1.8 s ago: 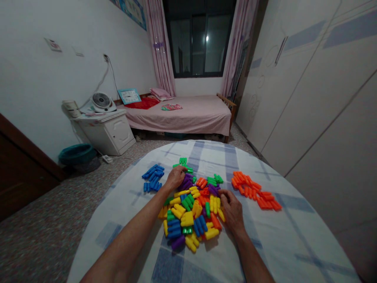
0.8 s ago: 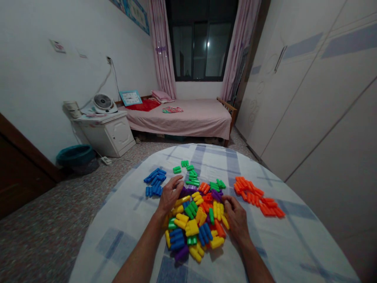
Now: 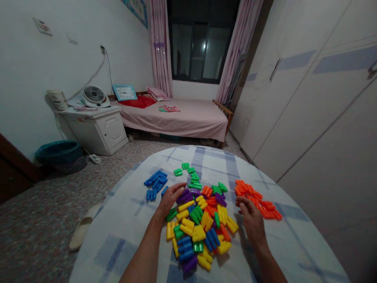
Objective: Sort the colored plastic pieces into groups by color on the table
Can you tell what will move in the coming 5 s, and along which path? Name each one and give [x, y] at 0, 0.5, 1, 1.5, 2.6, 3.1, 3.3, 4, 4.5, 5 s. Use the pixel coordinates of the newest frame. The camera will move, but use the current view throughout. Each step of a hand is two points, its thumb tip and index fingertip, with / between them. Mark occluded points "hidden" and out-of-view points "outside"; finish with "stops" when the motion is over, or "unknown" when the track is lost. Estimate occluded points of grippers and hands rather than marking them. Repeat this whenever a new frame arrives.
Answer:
green plastic pieces: [219, 189] [219, 188] [220, 187] [215, 173] stops
cluster of green plastic pieces: [193, 176] [193, 176] [193, 176] [193, 176] [193, 176] [193, 176] [193, 176] [193, 175] [191, 168] [191, 167]
right hand: [241, 203]/[237, 200] [223, 191]/[221, 181] [221, 192]/[218, 182] [214, 178]/[214, 168] [196, 205]/[195, 198] [193, 199]/[189, 195] [194, 199]/[193, 194] [192, 191]/[188, 191] [183, 179]/[176, 177] [191, 181]/[186, 177]

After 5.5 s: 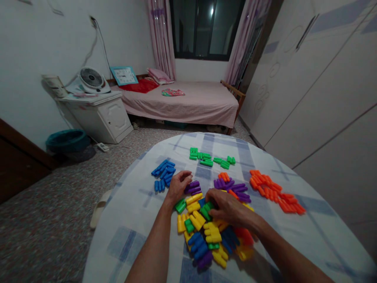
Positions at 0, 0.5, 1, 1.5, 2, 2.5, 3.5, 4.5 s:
green ribbed plastic piece: [207, 210] [214, 167] stops
green ribbed plastic piece: [236, 217] [236, 217] [235, 215] [218, 182] hidden hidden hidden hidden
orange plastic piece: [224, 177] [224, 177] [224, 177] [222, 175] [221, 174] [254, 173] stops
right hand: [214, 210]/[208, 204] [225, 172]/[222, 168] [241, 221]/[231, 214] [222, 177]/[217, 178] [221, 176]/[220, 170] [254, 175]/[252, 166] [233, 195]/[227, 189] [233, 208]/[226, 196]

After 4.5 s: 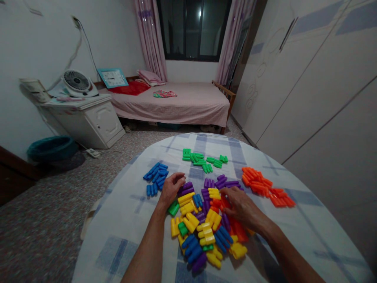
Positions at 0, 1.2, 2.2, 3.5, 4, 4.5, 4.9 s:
yellow plastic piece: [214, 193] [225, 186] [240, 205] hidden hidden hidden hidden
bunch of yellow plastic pieces: [242, 215] [242, 215] [242, 215] [250, 215] [255, 217] [261, 223] [264, 237]
left hand: [185, 179]/[185, 175] [185, 179]/[185, 175] [205, 194]/[204, 187] [243, 210]/[246, 198] [259, 223]/[258, 205] [264, 233]/[266, 218] [268, 256]/[267, 233]
right hand: [227, 207]/[219, 196] [229, 190]/[226, 188] [252, 209]/[242, 205] [269, 204]/[260, 197] [276, 205]/[262, 196] unknown

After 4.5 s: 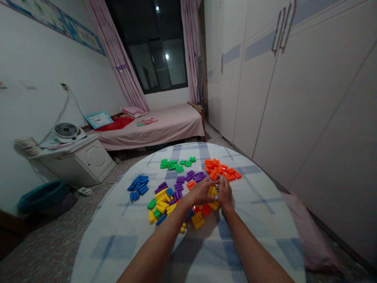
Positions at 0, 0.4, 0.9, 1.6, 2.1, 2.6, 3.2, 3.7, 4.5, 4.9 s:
bunch of yellow plastic pieces: [213, 193] [216, 203] [216, 203] [138, 212] [137, 216] [137, 220] stops
blue plastic pieces: [186, 212] [186, 212] [186, 212] [186, 212] [186, 212] [186, 212] [186, 212] [189, 216] [193, 215] [193, 216]
left hand: [214, 199]/[216, 189] [218, 214]/[219, 200] [216, 207]/[219, 199] [143, 211]/[142, 200] [146, 204]/[145, 197] [171, 197]/[170, 191] [178, 190]/[176, 189] [187, 221]/[188, 215] [188, 219]/[191, 209] [186, 212]/[189, 198]

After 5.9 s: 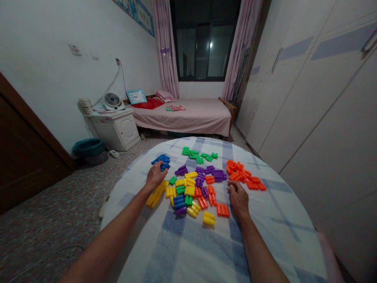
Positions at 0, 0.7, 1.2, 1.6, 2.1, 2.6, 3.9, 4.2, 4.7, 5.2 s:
small green plastic piece: [173, 180] [173, 180] [178, 176] [180, 176] [183, 177] [186, 177] [185, 177] [186, 177] hidden hidden
yellow ribbed plastic piece: [190, 190] [190, 190] [202, 184] stops
left hand: [167, 169]/[166, 164] [188, 206]/[179, 189] [206, 196]/[197, 179] unknown

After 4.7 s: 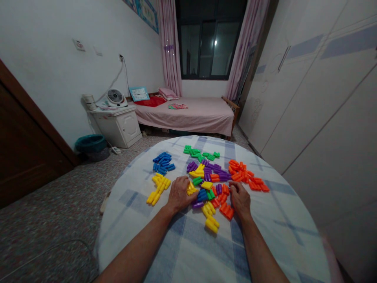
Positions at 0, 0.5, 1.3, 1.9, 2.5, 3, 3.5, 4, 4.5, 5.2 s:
yellow ribbed plastic piece: [191, 189] [189, 189] [191, 191] [194, 195] [167, 196] stops
yellow ribbed plastic piece: [207, 186] [207, 186] [207, 186] [207, 186] [207, 186] [207, 186] [198, 193] [191, 200] [178, 194] [178, 194]
small green plastic piece: [197, 182] [197, 182] [197, 182] [197, 182] [198, 182] [194, 184] [191, 185] [188, 186] stops
left hand: [196, 192]/[192, 185] [183, 182]/[187, 183] [194, 190]/[194, 182] [194, 195]/[195, 192] [192, 189]/[198, 181] [200, 192]/[204, 189] [204, 191]/[210, 185] [188, 203]/[191, 201] [205, 224]/[207, 227] [213, 231]/[215, 217]

